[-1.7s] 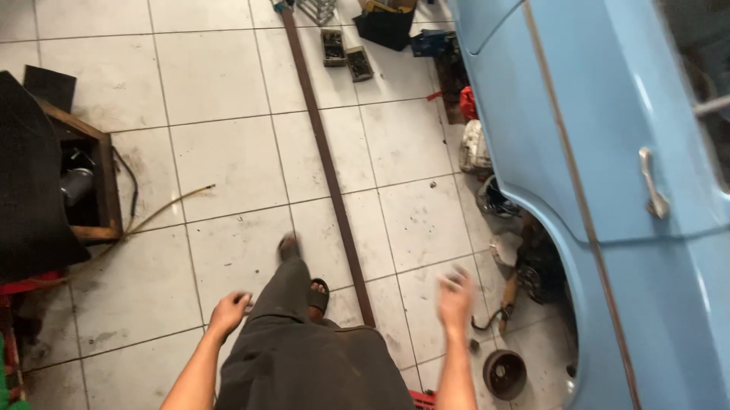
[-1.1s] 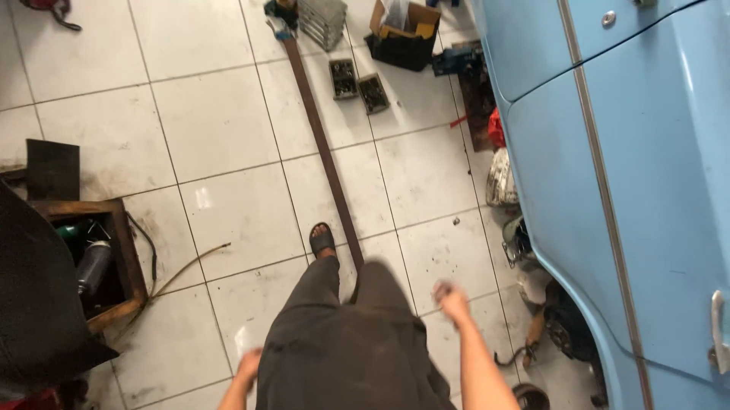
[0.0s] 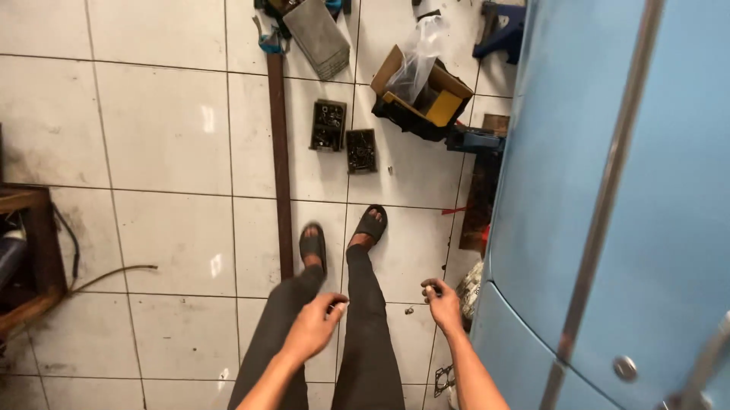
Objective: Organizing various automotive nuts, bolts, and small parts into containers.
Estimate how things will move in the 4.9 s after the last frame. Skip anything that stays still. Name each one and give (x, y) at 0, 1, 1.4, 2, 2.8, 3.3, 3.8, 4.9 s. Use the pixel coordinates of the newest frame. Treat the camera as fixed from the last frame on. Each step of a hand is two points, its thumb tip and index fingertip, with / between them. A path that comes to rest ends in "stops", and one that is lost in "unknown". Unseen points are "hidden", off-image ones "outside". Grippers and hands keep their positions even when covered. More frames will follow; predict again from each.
small divided plastic tray of nuts: (328, 125) (328, 125) (328, 125) (327, 161) (328, 175) stops
left hand: (341, 303)/(340, 296) (321, 173)/(326, 167) (313, 151)/(317, 141) (320, 187)/(321, 183) (317, 178)/(313, 176) (332, 180)/(335, 164) (316, 169)/(321, 163) (315, 162)/(318, 156)
right hand: (425, 285)/(422, 283) (367, 166)/(365, 159) (358, 172)/(357, 165) (358, 171)/(358, 166) (343, 191)/(342, 182) (350, 180)/(347, 172) (353, 178)/(351, 171) (347, 195)/(340, 189)

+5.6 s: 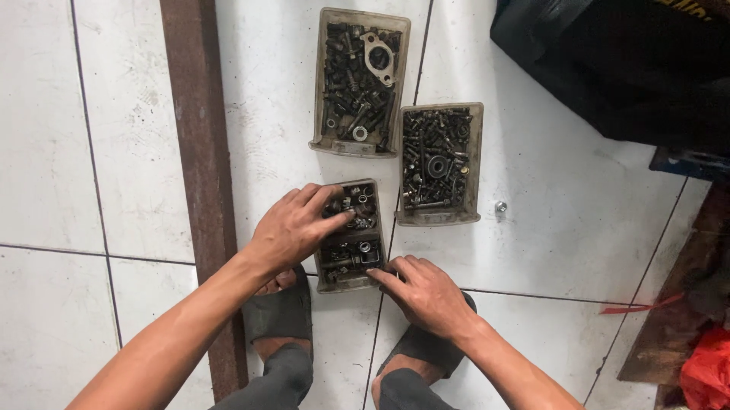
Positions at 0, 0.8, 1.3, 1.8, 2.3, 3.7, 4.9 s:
left hand: (325, 226)/(351, 211) (323, 231)/(350, 208) (331, 215)/(359, 200) (357, 207)/(352, 206) (356, 205)/(351, 204) (395, 277)/(404, 266) (366, 297)/(344, 316)
right hand: (398, 290)/(372, 269) (388, 290)/(378, 275) (389, 290)/(381, 274) (392, 291)/(382, 275) (387, 293)/(381, 277) (407, 289)/(416, 268) (376, 311)/(378, 300)

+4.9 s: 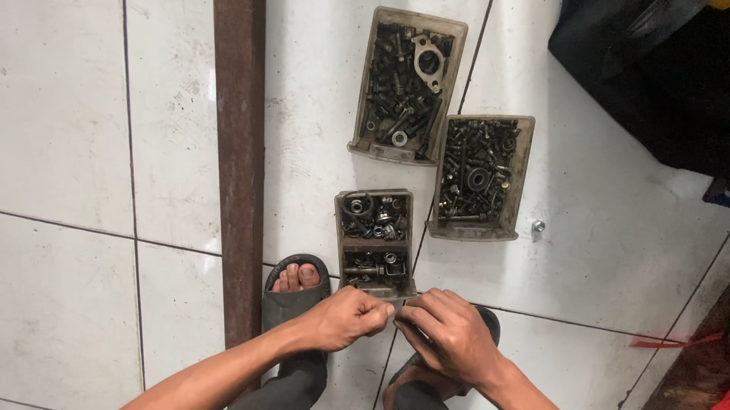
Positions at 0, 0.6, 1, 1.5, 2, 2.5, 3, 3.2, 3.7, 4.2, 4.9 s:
left hand: (391, 309)/(365, 326) (375, 309)/(381, 305) (365, 274)/(368, 271) (352, 251)/(358, 234) (372, 240)/(374, 227) (381, 231)/(381, 222) (347, 246)/(347, 240) (355, 233)/(359, 228) (360, 234)/(359, 229) (354, 230)/(362, 222) (390, 262)/(387, 246)
right hand: (402, 326)/(405, 315) (400, 270)/(392, 239) (399, 259)/(394, 239) (401, 310)/(376, 293) (398, 319)/(374, 303) (397, 312)/(372, 293) (399, 309)/(377, 291) (398, 307)/(378, 291) (402, 307)/(379, 289) (399, 303)/(384, 290) (404, 294)/(398, 282)

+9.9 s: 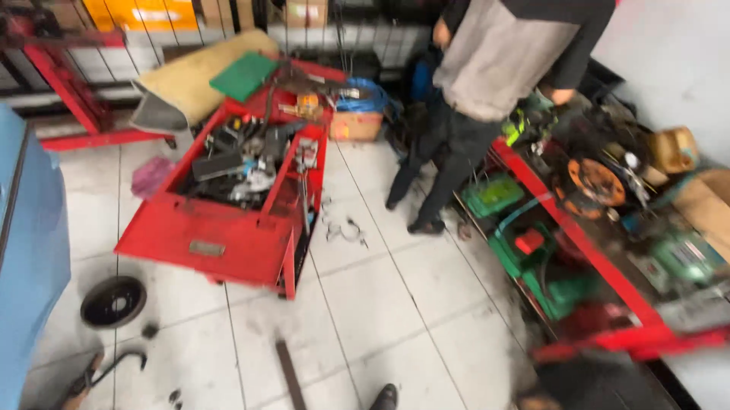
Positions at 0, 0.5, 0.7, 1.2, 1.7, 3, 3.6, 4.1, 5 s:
small metal threaded fitting: hidden hidden hidden (445, 143) (409, 103) (295, 73) (294, 74) (293, 72) (292, 59)

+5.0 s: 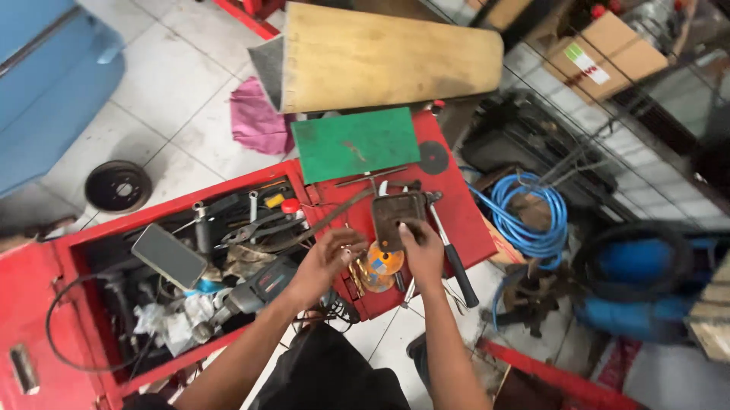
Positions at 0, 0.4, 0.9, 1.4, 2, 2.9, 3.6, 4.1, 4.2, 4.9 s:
small metal threaded fitting: (400, 225) (373, 321) outside outside hidden hidden hidden hidden hidden hidden
left hand: (350, 252)/(355, 233) (352, 321)/(359, 315) outside outside outside outside outside outside outside outside
right hand: (402, 228)/(405, 221) (378, 329)/(376, 315) outside outside outside (143, 378)/(147, 370) (243, 262)/(232, 243) (228, 244)/(233, 232) (230, 241)/(233, 230) (264, 252)/(259, 247)

